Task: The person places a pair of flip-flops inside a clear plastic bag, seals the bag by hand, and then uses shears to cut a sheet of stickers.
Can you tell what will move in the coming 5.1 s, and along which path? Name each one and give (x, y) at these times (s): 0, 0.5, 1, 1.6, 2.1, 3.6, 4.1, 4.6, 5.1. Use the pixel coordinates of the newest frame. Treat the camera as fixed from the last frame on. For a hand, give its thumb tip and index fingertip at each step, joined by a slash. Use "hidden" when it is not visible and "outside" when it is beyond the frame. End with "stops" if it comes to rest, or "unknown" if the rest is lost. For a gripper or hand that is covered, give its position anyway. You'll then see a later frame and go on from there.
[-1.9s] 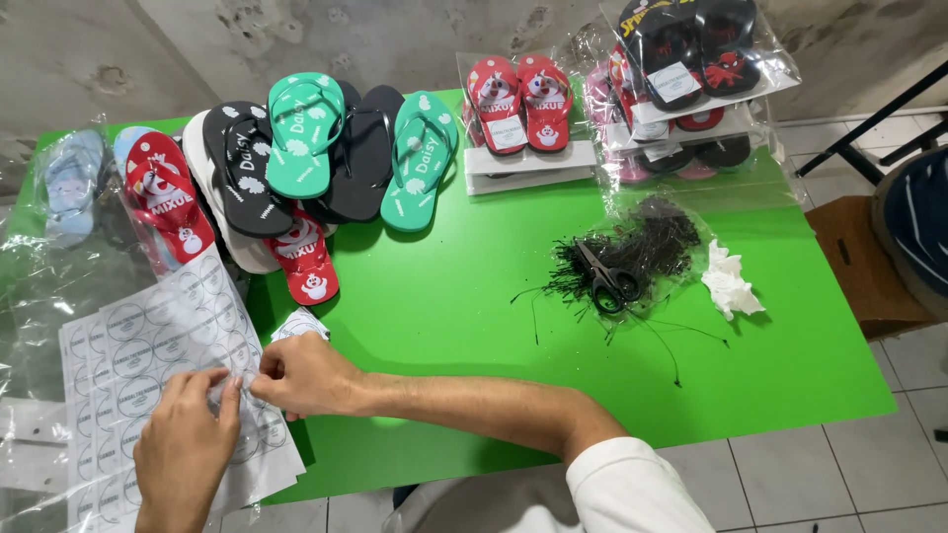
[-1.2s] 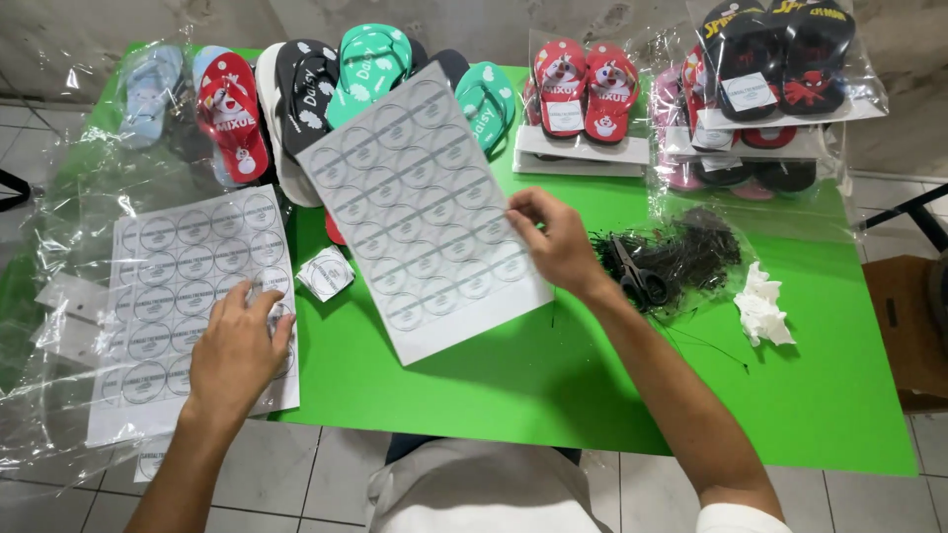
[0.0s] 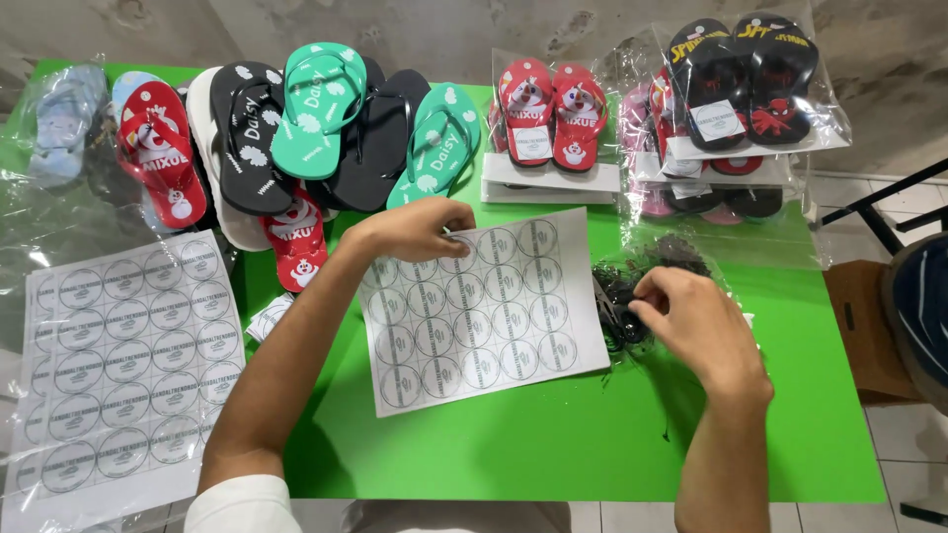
white sheet of round stickers: (481, 311) (457, 319) (463, 312) (458, 308) (457, 292) (459, 311) stops
black-handled scissors: (616, 309) (600, 302) (604, 307) (607, 307) (632, 271) (628, 336) (620, 336) stops
left hand: (461, 248)/(467, 241) (443, 255)/(433, 236) (469, 244)/(464, 239) (433, 247)/(444, 238) (427, 244)/(456, 232) (467, 251)/(473, 245) stops
right hand: (640, 311)/(637, 305) (605, 330)/(613, 316) (606, 329)/(613, 309) (622, 316)/(605, 303) (616, 299)/(618, 266) (610, 362)/(624, 363) (600, 361)/(606, 355) stops

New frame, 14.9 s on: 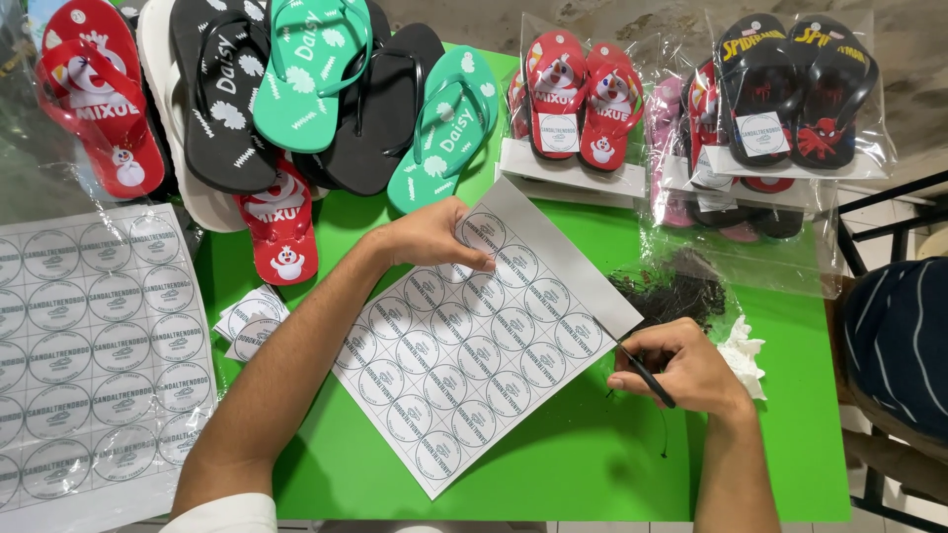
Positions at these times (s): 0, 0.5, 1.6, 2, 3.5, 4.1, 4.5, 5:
right hand: (612, 383)/(621, 376) (610, 384)/(620, 377) (611, 382)/(619, 375) (612, 383)/(619, 376) (611, 380)/(625, 342) (606, 387)/(611, 326) (607, 381)/(604, 346) (610, 384)/(603, 352)

